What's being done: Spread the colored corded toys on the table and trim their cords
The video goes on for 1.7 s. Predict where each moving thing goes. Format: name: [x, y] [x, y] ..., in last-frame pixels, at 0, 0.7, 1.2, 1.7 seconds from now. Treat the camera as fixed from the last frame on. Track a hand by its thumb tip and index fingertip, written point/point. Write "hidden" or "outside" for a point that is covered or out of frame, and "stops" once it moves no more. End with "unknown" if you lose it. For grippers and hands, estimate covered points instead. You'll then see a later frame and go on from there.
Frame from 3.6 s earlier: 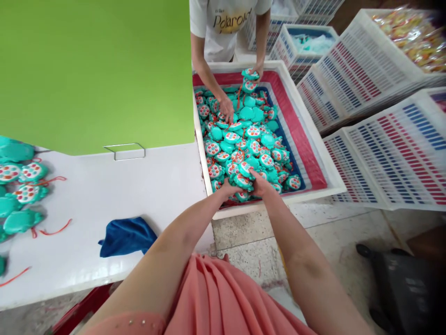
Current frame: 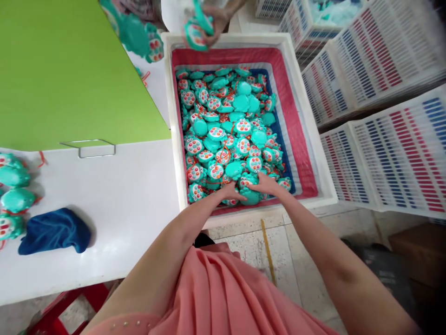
bunch of teal corded toys: [246, 190] [253, 189] [111, 217] [32, 207]
left hand: [249, 199]/[245, 180] [253, 201]/[247, 173] [99, 233]/[108, 202] [117, 182]/[98, 163]
right hand: [247, 184]/[254, 175] [259, 180]/[252, 180] unknown

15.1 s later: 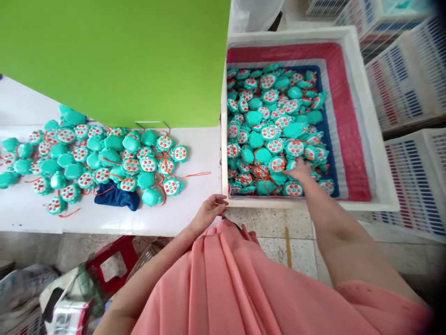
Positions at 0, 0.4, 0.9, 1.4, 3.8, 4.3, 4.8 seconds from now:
teal toy with red buttons: hidden [242, 183] [224, 192] [209, 194] [254, 181] [217, 187] [156, 214]
bunch of teal corded toys: hidden hidden [263, 159] [245, 163] hidden hidden [179, 207]
left hand: [227, 205]/[226, 199] [244, 181]/[244, 176] [228, 193]/[227, 189] [211, 193]/[212, 190] [264, 182]/[258, 179] [216, 188]/[221, 183] [146, 207]/[160, 206]

